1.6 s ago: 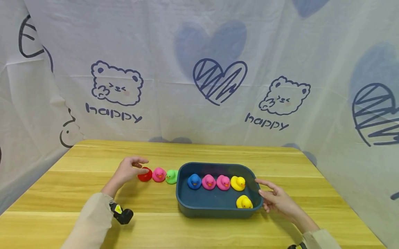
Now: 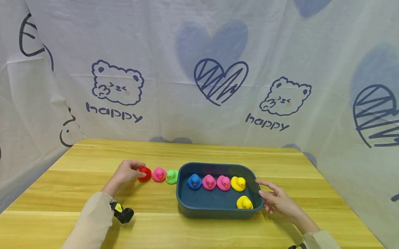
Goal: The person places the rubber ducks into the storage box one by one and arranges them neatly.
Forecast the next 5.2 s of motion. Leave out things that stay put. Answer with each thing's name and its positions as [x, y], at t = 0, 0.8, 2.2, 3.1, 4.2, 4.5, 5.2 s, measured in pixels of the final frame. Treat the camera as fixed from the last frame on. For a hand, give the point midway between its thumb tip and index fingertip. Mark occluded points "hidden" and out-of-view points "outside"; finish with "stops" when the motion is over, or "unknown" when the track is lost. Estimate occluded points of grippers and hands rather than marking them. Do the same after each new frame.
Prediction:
red rubber duck: [145, 174] [150, 168] [172, 159] [195, 167] [219, 183] [224, 188] [228, 196]
left hand: [147, 169] [151, 163] [173, 157] [194, 167] [218, 180] [222, 185] [224, 190]

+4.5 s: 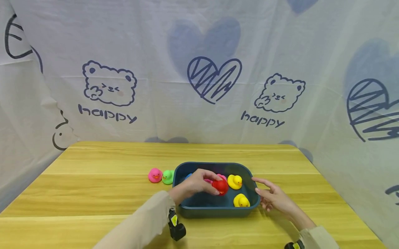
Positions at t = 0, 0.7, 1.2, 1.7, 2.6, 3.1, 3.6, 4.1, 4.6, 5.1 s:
red rubber duck: [220, 187] [224, 194] [224, 200] stops
left hand: [218, 184] [221, 189] [220, 195] [221, 197] [216, 192] [219, 186] [218, 179] [211, 173] [202, 170] [191, 166]

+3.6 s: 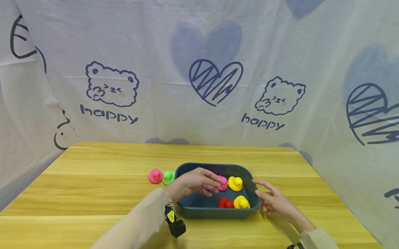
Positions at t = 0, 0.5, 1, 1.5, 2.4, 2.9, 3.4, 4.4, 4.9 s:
left hand: [218, 181] [212, 174] [203, 171] [192, 167] [176, 164] [168, 160] [155, 161] [155, 168] [157, 169]

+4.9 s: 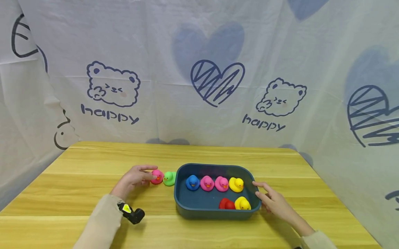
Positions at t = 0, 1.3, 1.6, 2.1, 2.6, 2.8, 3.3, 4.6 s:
pink rubber duck: [156, 177] [157, 175] [157, 172] [158, 168] [163, 163] [166, 161] [175, 162] [208, 182]
left hand: [158, 170] [159, 170] [157, 168] [158, 163] [163, 160] [165, 159] [173, 159] [206, 177]

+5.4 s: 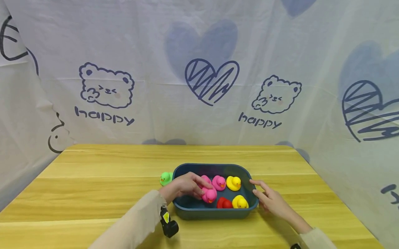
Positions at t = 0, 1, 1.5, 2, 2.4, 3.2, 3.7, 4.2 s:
left hand: [207, 187] [205, 195] [201, 189] [195, 175] [188, 169] [167, 162] [163, 167] [163, 169]

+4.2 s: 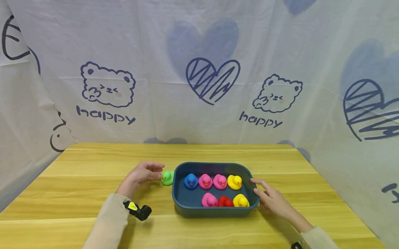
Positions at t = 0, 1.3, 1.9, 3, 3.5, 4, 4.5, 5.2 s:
green rubber duck: [167, 178] [167, 178] [166, 173] [175, 164] [190, 170] [196, 179] [198, 193] [192, 201]
left hand: [164, 168] [168, 173] [166, 170] [174, 158] [188, 165] [194, 173] [196, 184] [194, 193]

